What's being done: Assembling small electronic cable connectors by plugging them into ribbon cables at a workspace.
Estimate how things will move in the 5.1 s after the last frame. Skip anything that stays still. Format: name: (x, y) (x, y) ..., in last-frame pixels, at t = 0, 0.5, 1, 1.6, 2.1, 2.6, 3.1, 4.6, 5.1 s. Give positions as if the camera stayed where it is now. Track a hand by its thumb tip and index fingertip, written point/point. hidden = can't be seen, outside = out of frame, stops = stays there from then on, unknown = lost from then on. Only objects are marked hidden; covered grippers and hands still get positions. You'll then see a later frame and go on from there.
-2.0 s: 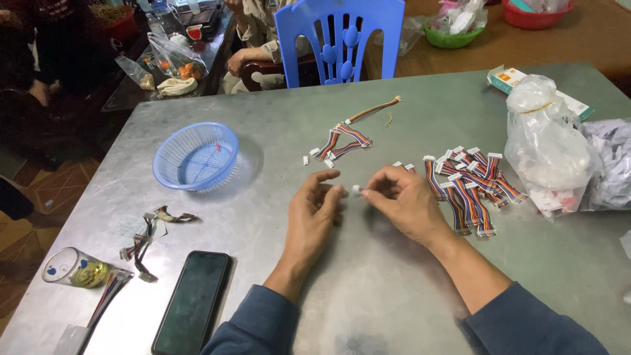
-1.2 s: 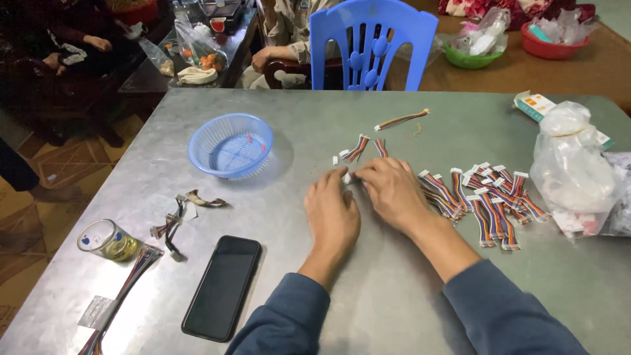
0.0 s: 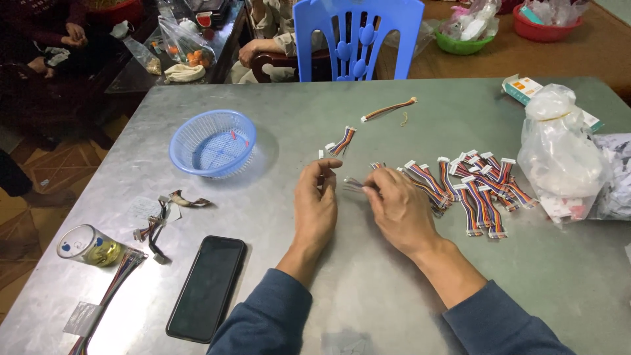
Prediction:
short multicolored ribbon cable: (355, 184) (381, 175) (380, 172) (393, 177) (392, 175) (384, 176) (381, 179) stops
left hand: (330, 179)/(338, 165) (374, 198)/(370, 190) (364, 184)/(369, 186) (356, 197)/(342, 185) (358, 183)/(354, 177) (354, 179)/(353, 171) (358, 184)/(359, 170) (363, 190)/(364, 174) (362, 190)/(366, 174)
right hand: (368, 187)/(367, 186) (375, 174)/(381, 175) (369, 178)/(376, 187) (383, 175)/(385, 175) (375, 182)/(378, 181) (372, 185)/(374, 182) (369, 189)/(371, 184) (370, 190)/(373, 184) (369, 194)/(372, 187)

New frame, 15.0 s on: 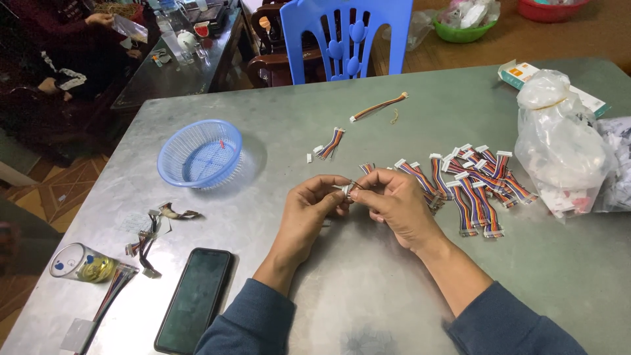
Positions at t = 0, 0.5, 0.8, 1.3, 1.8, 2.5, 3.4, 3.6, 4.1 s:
small white connector housing: (346, 189) (346, 189) (345, 190) (345, 189) (343, 190) (345, 190) (331, 191) (326, 197) (370, 177)
short multicolored ribbon cable: (355, 187) (355, 188) (357, 188) (355, 188) (352, 190) (355, 190) (336, 192) (332, 196) (385, 182)
left hand: (343, 193)/(349, 181) (346, 188)/(348, 184) (345, 192)/(349, 181) (344, 192)/(349, 182) (342, 192)/(348, 184) (343, 192)/(349, 183) (327, 195)/(333, 184) (319, 198)/(325, 187) (328, 194)/(322, 206)
right hand: (348, 193)/(354, 192) (348, 191)/(354, 189) (354, 191)/(359, 189) (353, 193)/(355, 192) (352, 190)/(356, 190) (354, 196)/(357, 193) (339, 196)/(336, 190) (331, 202)/(328, 196) (377, 181)/(376, 179)

